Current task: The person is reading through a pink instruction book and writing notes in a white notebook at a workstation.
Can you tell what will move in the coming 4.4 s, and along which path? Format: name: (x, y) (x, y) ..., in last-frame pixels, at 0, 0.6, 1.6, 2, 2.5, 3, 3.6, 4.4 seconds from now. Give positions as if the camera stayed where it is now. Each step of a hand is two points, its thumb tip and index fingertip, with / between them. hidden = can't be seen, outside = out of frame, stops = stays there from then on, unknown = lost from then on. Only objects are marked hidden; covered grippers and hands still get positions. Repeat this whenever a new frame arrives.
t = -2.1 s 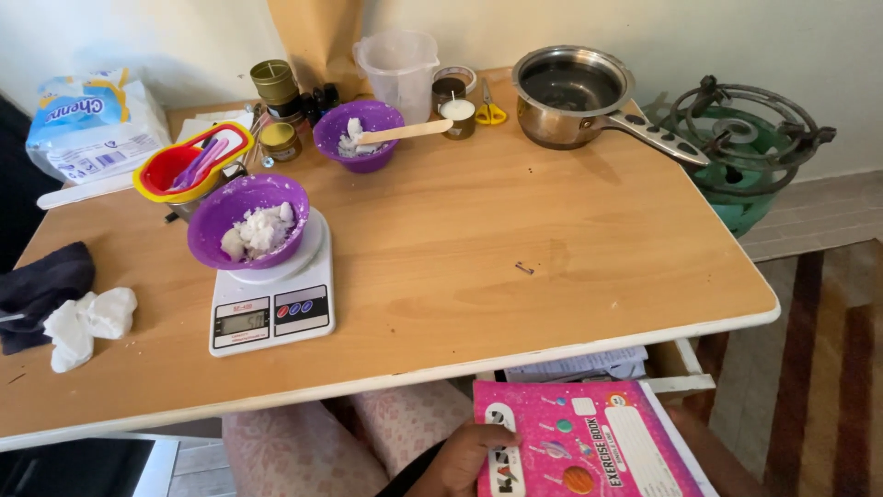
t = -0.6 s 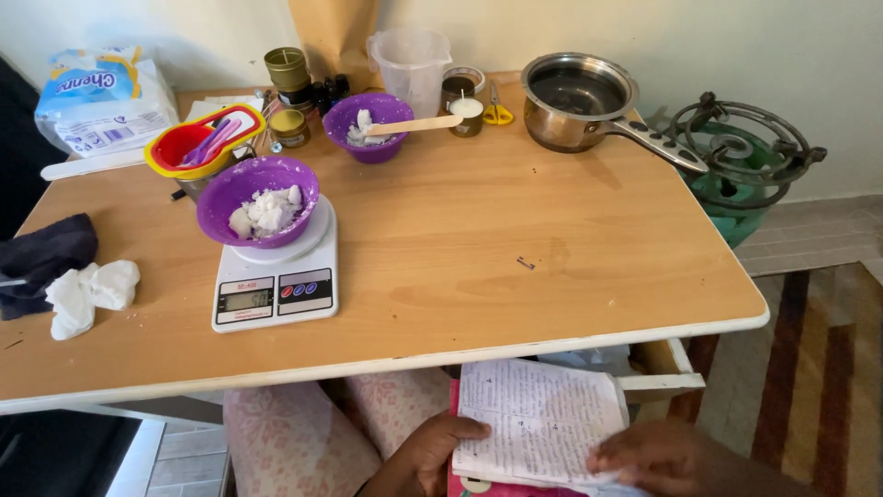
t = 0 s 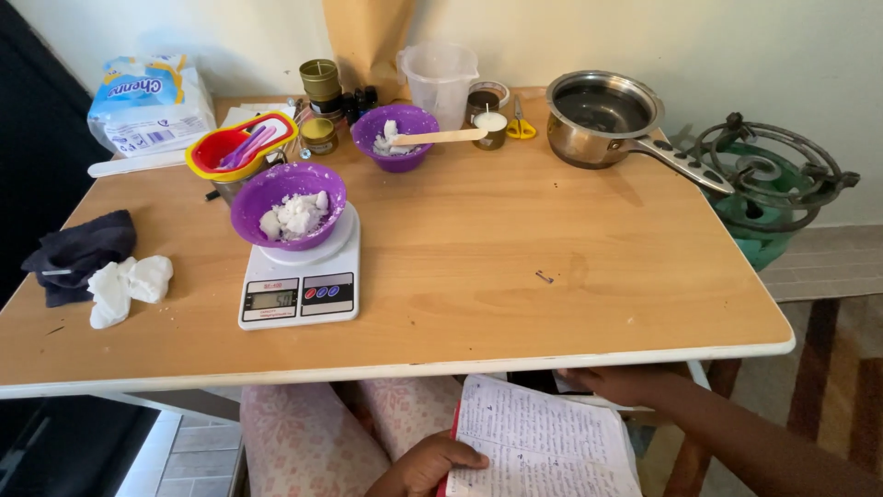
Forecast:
pink exercise book: (448, 463) (448, 469) (436, 469) (465, 485) (594, 477) (592, 463) (610, 455) (640, 485)
stack of handwritten white pages: (541, 442) (542, 444) (527, 447) (514, 459) (600, 420) (606, 415) (604, 407) (628, 421)
red exercise book: hidden hidden hidden (602, 414) (614, 307) (535, 286) stops
white-edged wooden drawer: (642, 403) (642, 403) (642, 403) (642, 403) (642, 403) (642, 403) (642, 403) (505, 369)
left hand: (484, 466)/(507, 444) (487, 464)/(510, 443) (471, 465)/(496, 440) (499, 452)/(517, 430) (540, 420)/(557, 394) (549, 409)/(562, 385) (546, 415)/(554, 422) (537, 384)/(548, 378)
right hand: (563, 371)/(558, 342) (588, 372)/(587, 373) (587, 404)/(578, 380) (625, 494)/(597, 474) (693, 281)/(695, 278) (687, 432)/(698, 427) (674, 427)/(664, 403) (704, 448)/(679, 404)

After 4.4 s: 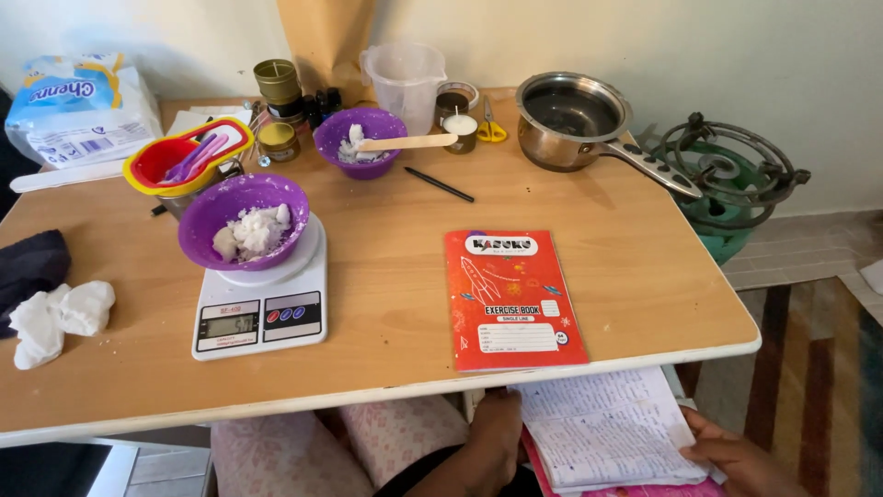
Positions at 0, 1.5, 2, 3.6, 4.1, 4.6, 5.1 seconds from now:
pink exercise book: (621, 491) (630, 450) (627, 488) hidden hidden hidden hidden
stack of handwritten white pages: (607, 428) (620, 407) (646, 432) hidden hidden hidden hidden
black pen: (439, 184) (439, 184) (439, 184) (439, 184) (439, 184) (439, 184) (460, 204)
white-edged wooden drawer: (486, 400) (482, 408) (513, 435) (568, 376) hidden hidden hidden
left hand: (518, 397)/(529, 389) (538, 429)/(529, 417) (551, 455)/(537, 451) (545, 448)/(543, 433) unknown
right hand: (681, 452)/(656, 407) (677, 424)/(666, 399) (704, 488)/(712, 456) (610, 429)/(631, 370) unknown

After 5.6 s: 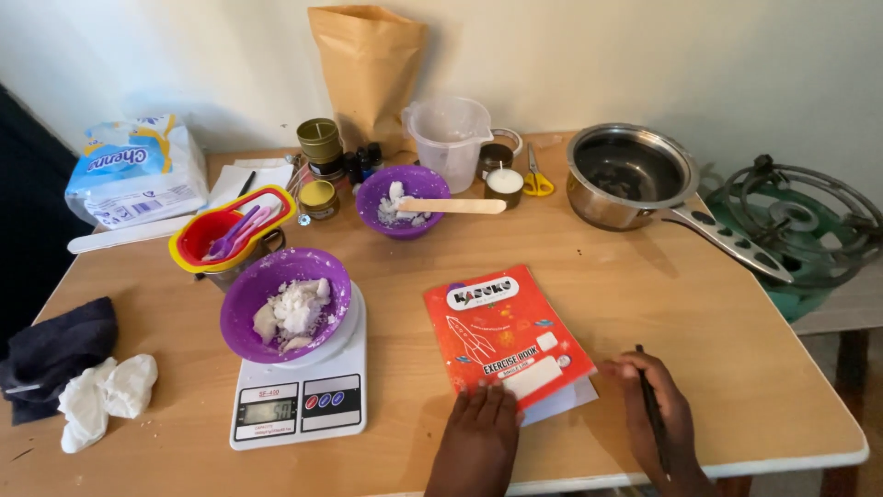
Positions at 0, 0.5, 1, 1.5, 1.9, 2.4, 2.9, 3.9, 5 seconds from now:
red exercise book: (506, 342) (483, 352) (502, 364) (498, 353) (485, 352) (484, 353) (486, 344) (481, 347) (496, 351)
black pen: (651, 409) (631, 407) (623, 409) (579, 422) (582, 422) (618, 363) (586, 365) (596, 353) (609, 322)
left hand: (520, 414)/(510, 394) (440, 431)/(448, 409) outside (486, 485)/(467, 463) (481, 491)/(461, 480) (481, 484)/(459, 484) (480, 479)/(458, 482) (467, 494)/(451, 462) outside
right hand: (626, 368)/(617, 364) (607, 371)/(599, 360) (580, 399)/(621, 358) (556, 399)/(558, 367) (550, 412)/(551, 364) (592, 352)/(621, 327) (578, 375)/(586, 337) (574, 337)/(594, 317) (599, 320)/(608, 306)

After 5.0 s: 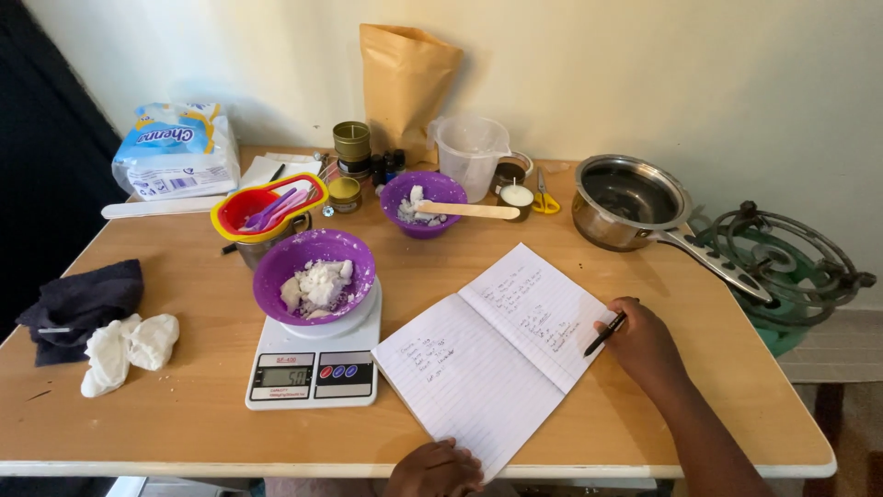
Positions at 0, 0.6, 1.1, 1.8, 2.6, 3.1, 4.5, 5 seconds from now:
red exercise book: (506, 342) (510, 342) (511, 345) (512, 342) (521, 339) (528, 327) stops
black pen: (610, 329) (609, 325) (624, 322) (729, 374) (617, 346) (618, 331) (641, 333) (587, 423)
left hand: (487, 485)/(479, 478) (488, 488)/(480, 477) (484, 484)/(478, 475) (481, 485)/(479, 473) (492, 475)/(492, 474) (501, 447)/(503, 451) (503, 455)/(501, 452) (500, 458)/(503, 451)
right hand: (600, 325)/(609, 315) (603, 318)/(611, 314) (607, 315)/(624, 317) (678, 336)/(656, 348) (598, 332)/(621, 311) (599, 323)/(629, 305) (617, 324)/(640, 320) (564, 406)/(574, 399)

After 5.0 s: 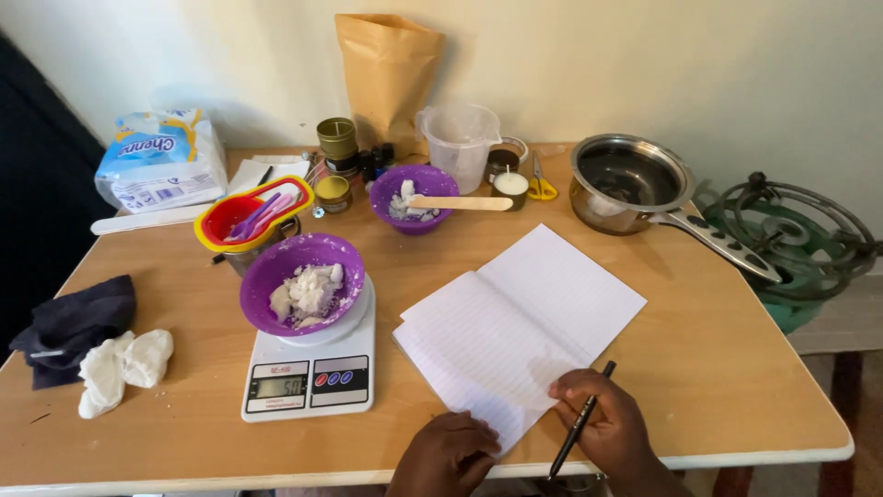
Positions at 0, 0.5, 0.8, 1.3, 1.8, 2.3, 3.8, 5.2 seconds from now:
red exercise book: (524, 324) (536, 318) stops
black pen: (582, 418) (576, 430) (642, 345) (634, 301) (637, 305) (653, 363) (466, 293) (511, 300)
left hand: (495, 458)/(498, 450) (551, 453)/(551, 452) (555, 455)/(555, 458) (537, 457)/(534, 474) (541, 453)/(534, 473) (545, 458)/(550, 460) (533, 438)/(516, 420) (448, 400)/(462, 379)
right hand: (559, 401)/(568, 394) (544, 412)/(549, 390) (613, 338)/(635, 313) (617, 295)/(637, 274) (617, 300)/(635, 281) (604, 349)/(621, 331) (460, 319)/(457, 334) (467, 313)/(470, 322)

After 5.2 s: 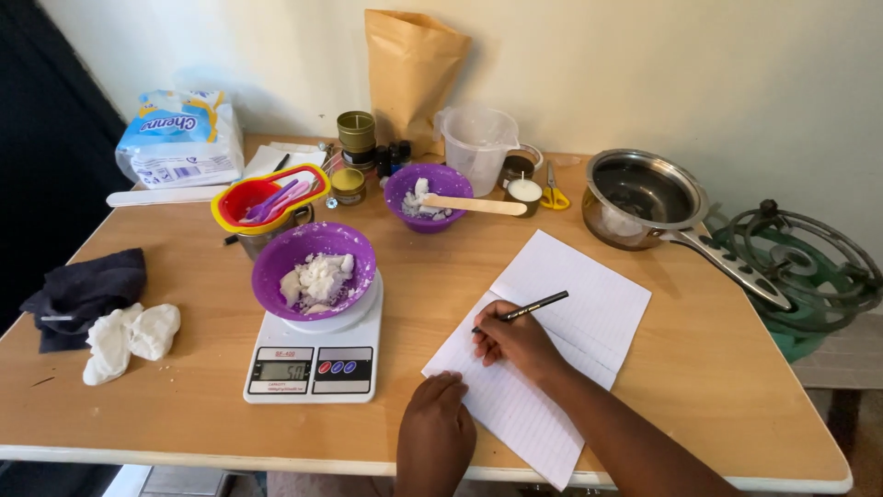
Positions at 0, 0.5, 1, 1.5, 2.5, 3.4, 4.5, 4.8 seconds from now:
black pen: (521, 311) (493, 325) (484, 327) (489, 325) (490, 323) (492, 321) (498, 318) (502, 311)
right hand: (476, 320)/(478, 329) (446, 341)/(463, 351) (441, 347)/(464, 355) (443, 346)/(463, 356) (447, 342)/(466, 355) (450, 341)/(471, 352) (457, 332)/(479, 343) (462, 327)/(479, 339)

